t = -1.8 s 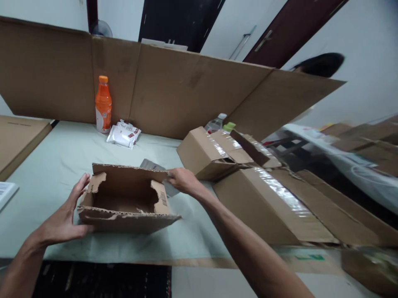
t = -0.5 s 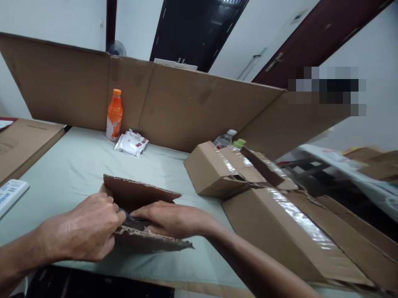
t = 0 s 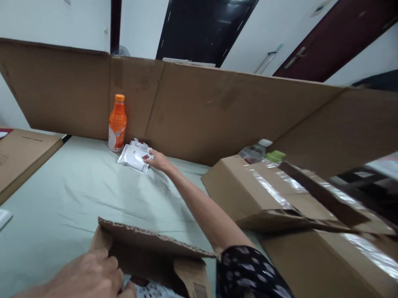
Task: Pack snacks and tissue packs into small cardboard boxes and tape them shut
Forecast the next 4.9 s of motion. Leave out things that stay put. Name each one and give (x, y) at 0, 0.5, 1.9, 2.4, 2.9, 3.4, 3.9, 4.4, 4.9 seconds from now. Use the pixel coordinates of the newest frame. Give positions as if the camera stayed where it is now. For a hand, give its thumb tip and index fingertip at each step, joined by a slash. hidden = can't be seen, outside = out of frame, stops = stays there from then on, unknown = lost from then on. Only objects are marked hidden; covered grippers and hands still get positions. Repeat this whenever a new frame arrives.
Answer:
small cardboard box with torn flaps: (156, 294) (156, 291) hidden outside outside outside outside outside outside
white Super Meal pouch: (135, 157) (150, 173) (140, 282) stops
white Super Meal pouch: (141, 145) (141, 145) (139, 157) (136, 183) outside (131, 276) (137, 285) stops
right hand: (143, 159)/(145, 155) (154, 176)/(154, 174) (145, 156)/(154, 145) (140, 176)/(141, 175) outside (155, 274)/(137, 274) outside outside/(166, 275) outside/(193, 263)

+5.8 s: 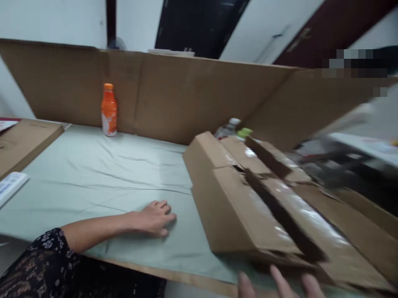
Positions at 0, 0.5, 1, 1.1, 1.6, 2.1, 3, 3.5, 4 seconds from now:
small cardboard box with torn flaps: (255, 219) (255, 219) (255, 219) (255, 219) (229, 212) (127, 199) (109, 200) (105, 198) (104, 194)
white Super Meal pouch: (119, 208) (119, 208) (119, 208) (119, 208) (119, 208) (119, 208) (119, 208) (105, 211) (172, 100)
white Super Meal pouch: (109, 192) (109, 192) (109, 192) (109, 192) (109, 192) (109, 192) (179, 115) (129, 138) (129, 138)
left hand: (169, 234)/(174, 219) (111, 266)/(118, 246) (79, 239)/(82, 218) (75, 238)/(80, 219) (86, 234)/(95, 222) (95, 217)/(91, 179) (83, 220)/(82, 178) (83, 218)/(82, 176) (87, 218)/(80, 174)

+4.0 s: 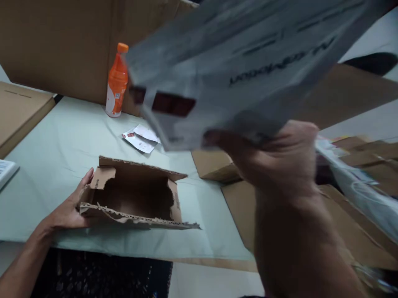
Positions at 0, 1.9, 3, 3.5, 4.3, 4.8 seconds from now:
small cardboard box with torn flaps: (134, 197) (68, 80) stops
white Super Meal pouch: (249, 74) (137, 141) stops
small taped cardboard box: (211, 164) (183, 188) (160, 221) (161, 217) (109, 159) (57, 99)
left hand: (102, 217)/(86, 166) (122, 191)/(117, 142) (124, 239)/(121, 176) (115, 236)/(116, 179) (78, 191)/(47, 142) unknown
right hand: (203, 132)/(209, 151) (214, 207)/(198, 206) unknown

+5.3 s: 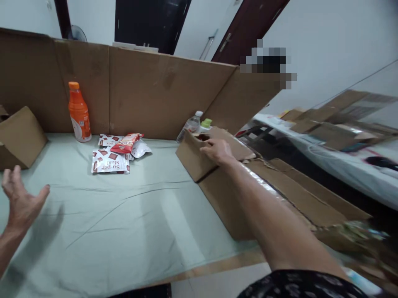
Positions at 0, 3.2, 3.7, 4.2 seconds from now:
small taped cardboard box: (202, 153) outside hidden hidden
long taped cardboard box: (239, 203) (239, 203) (239, 203) (232, 217)
right hand: (201, 148)/(199, 145) (146, 205)/(147, 201) (210, 195)/(211, 184) (227, 204)/(223, 204)

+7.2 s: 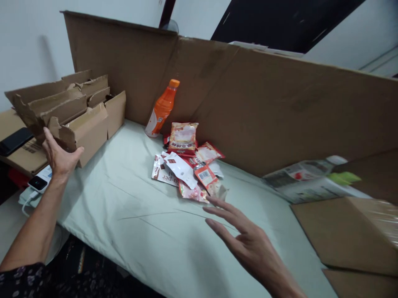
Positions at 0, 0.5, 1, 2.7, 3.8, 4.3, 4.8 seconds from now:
long taped cardboard box: (84, 134) (128, 133) stops
brown cardboard box: outside outside outside (207, 253) (191, 253) (181, 234) (126, 138)
purple tissue pack: hidden hidden hidden (244, 215) (262, 212) stops
purple tissue pack: hidden hidden hidden (184, 243) (182, 238) (393, 290) (243, 221)
right hand: (208, 217)/(200, 210) outside outside (264, 220)/(264, 202) (195, 260)/(176, 221) outside/(341, 262) (251, 260)/(280, 248)

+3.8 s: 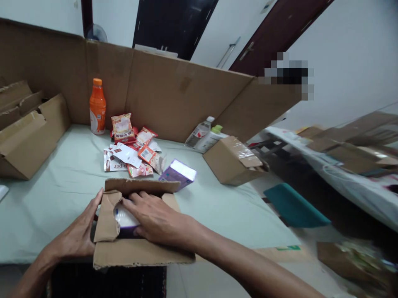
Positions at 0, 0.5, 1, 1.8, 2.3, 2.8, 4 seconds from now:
brown cardboard box: (140, 225) (130, 214) (69, 150) (75, 125) stops
small taped cardboard box: (233, 161) (233, 161) (233, 161) (233, 161) (235, 154) (237, 155) (169, 250)
purple tissue pack: (126, 217) (220, 187) (168, 184) stops
left hand: (109, 245)/(99, 191) (92, 245)/(84, 189) (69, 167)/(23, 151) (126, 189)/(127, 173) (161, 206)/(168, 193) (152, 226)/(162, 205) (123, 255)/(114, 191)
right hand: (135, 228)/(119, 206) (212, 205)/(203, 184) (176, 208)/(186, 191) (181, 208)/(179, 195) (242, 157)/(256, 153) (240, 148)/(246, 146) (225, 281)/(195, 270)

